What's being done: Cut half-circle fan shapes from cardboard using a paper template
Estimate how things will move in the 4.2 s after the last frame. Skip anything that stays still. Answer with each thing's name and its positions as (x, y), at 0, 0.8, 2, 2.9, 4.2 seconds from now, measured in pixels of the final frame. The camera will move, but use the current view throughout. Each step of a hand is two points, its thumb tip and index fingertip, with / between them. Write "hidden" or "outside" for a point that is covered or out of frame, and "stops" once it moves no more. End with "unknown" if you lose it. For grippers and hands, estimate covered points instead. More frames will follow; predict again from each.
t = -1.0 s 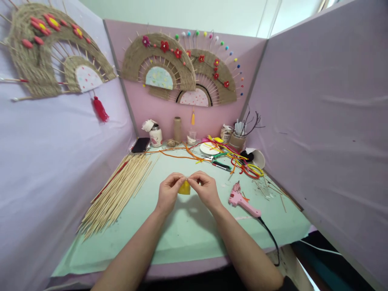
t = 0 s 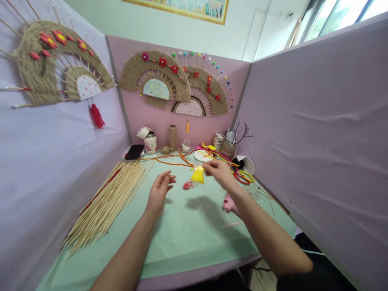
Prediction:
small yellow packet: (198, 175) (211, 149) stops
red craft petals: (187, 186) (186, 187) (179, 187) (169, 194) hidden
small clear bag with pink pieces: hidden hidden hidden (206, 139) (175, 188)
left hand: (169, 177)/(172, 173) (170, 177)/(171, 180) (179, 184)/(181, 183) (170, 184)/(173, 182) (172, 188)/(173, 188)
right hand: (203, 165)/(201, 166) (190, 192)/(183, 186) (178, 189)/(175, 185) (207, 137)/(208, 136) (178, 185)/(179, 183)

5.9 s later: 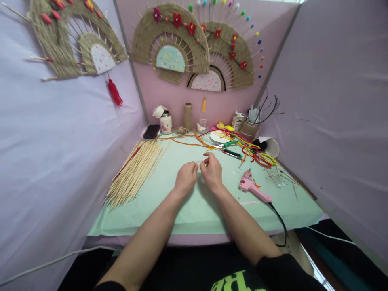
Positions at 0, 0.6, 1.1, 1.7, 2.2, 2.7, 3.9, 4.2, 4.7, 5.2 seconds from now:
red craft petals: hidden (187, 169) (190, 168) hidden hidden hidden (200, 172) (202, 171) stops
small clear bag with pink pieces: (199, 164) (193, 163) (193, 157) (197, 160) (199, 161) (198, 165) stops
left hand: (196, 165)/(194, 171) (189, 161)/(189, 166) (187, 160)/(190, 162) (195, 162)/(198, 161) (199, 165)/(202, 165) (198, 167)/(199, 160) (198, 161)/(196, 162) (198, 160)/(197, 161) (197, 158)/(197, 161) (194, 158)/(195, 159)
right hand: (202, 162)/(202, 156) (197, 162)/(196, 158) (190, 169)/(186, 164) (199, 160)/(198, 156) (201, 161)/(203, 152) (199, 165)/(202, 157) (201, 160)/(206, 153) (200, 160)/(206, 153) (202, 158)/(205, 153) (202, 157)/(204, 151)

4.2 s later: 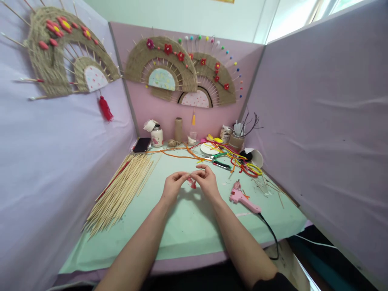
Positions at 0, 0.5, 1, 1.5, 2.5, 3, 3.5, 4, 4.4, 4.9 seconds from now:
red craft petals: (193, 185) (194, 185) (194, 185) (214, 147) hidden hidden hidden hidden hidden hidden
small clear bag with pink pieces: (192, 182) (192, 181) (191, 181) (211, 145) hidden hidden hidden hidden hidden hidden
pink hot glue gun: (242, 199) (242, 199) (242, 199) (242, 199) (242, 199) (242, 199) (239, 194) (247, 190) (256, 188) (259, 190)
left hand: (189, 174)/(189, 175) (188, 173)/(188, 175) (186, 172)/(186, 173) (175, 168)/(177, 170) (183, 176)/(185, 175) (158, 183)/(157, 178) (155, 200)/(153, 195) (158, 204)/(157, 201) (158, 206)/(158, 203) (150, 212)/(156, 205)
right hand: (191, 174)/(198, 167) (193, 172)/(196, 166) (194, 171)/(195, 165) (209, 139)/(209, 138) (212, 138)/(213, 136) (185, 210)/(181, 207) (232, 195)/(232, 188) (250, 192)/(250, 189) (255, 189)/(261, 187) (212, 201)/(210, 189)

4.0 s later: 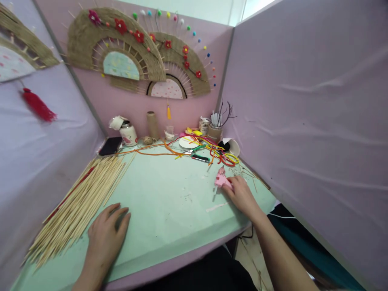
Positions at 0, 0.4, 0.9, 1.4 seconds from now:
pink hot glue gun: (224, 181) (232, 177) (232, 181) (232, 181)
left hand: (127, 213)/(127, 209) (127, 216)/(128, 212) (113, 225)/(122, 216) (168, 230)/(171, 223)
right hand: (225, 183)/(226, 181) (230, 180)/(237, 177) (181, 203)/(180, 189) (209, 281)/(219, 287)

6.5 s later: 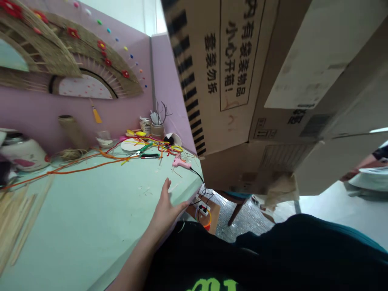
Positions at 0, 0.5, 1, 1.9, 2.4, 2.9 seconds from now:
flattened cardboard box: hidden (168, 106) (84, 151) (83, 165) (94, 179) (100, 191)
strip of brown packing tape: hidden (232, 206) (151, 204) (133, 188) (145, 210) (162, 218)
left hand: (188, 200)/(169, 178) (118, 213)/(116, 199) outside outside outside/(15, 286) outside/(37, 284)

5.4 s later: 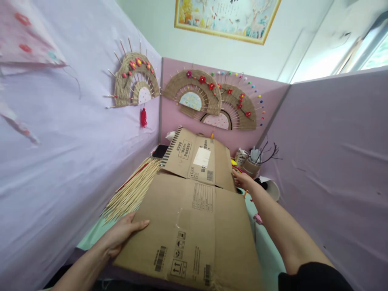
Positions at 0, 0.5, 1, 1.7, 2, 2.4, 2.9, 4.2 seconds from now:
flattened cardboard box: (195, 190) (197, 189) (203, 185) (207, 185) (209, 189) (210, 187) (213, 191) (235, 188)
left hand: (152, 220)/(156, 211) (152, 220)/(154, 210) (149, 228)/(155, 217) (144, 219)/(139, 195) (175, 189)/(165, 179) (202, 189)/(188, 183) (205, 191)/(199, 183) (209, 187)/(201, 178)

